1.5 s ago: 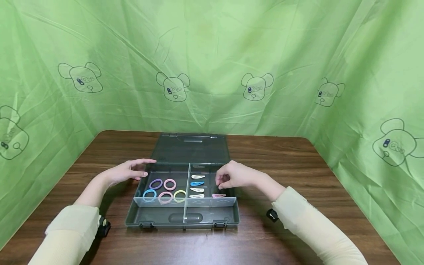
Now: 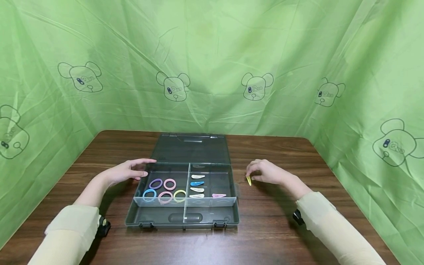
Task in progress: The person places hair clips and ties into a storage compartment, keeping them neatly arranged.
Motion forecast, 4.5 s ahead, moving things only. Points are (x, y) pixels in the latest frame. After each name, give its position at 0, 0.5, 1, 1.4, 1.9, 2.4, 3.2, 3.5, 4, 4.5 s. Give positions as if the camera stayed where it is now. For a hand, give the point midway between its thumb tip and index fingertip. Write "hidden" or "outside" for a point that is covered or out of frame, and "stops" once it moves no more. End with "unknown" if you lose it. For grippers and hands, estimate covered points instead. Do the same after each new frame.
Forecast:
yellow hair clip: (248, 180) (249, 180) (247, 181) (247, 179) (244, 177) (237, 176) (219, 180) (218, 185) (217, 189) (217, 189)
right hand: (249, 179) (247, 180) (247, 180) (247, 180) (245, 178) (237, 178) (219, 181) (217, 185) (215, 190) (216, 190)

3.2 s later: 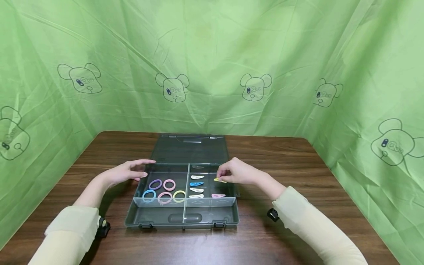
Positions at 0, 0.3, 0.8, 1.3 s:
yellow hair clip: (218, 180) (218, 185) (216, 189) (216, 189)
right hand: (218, 181) (216, 186) (215, 190) (216, 190)

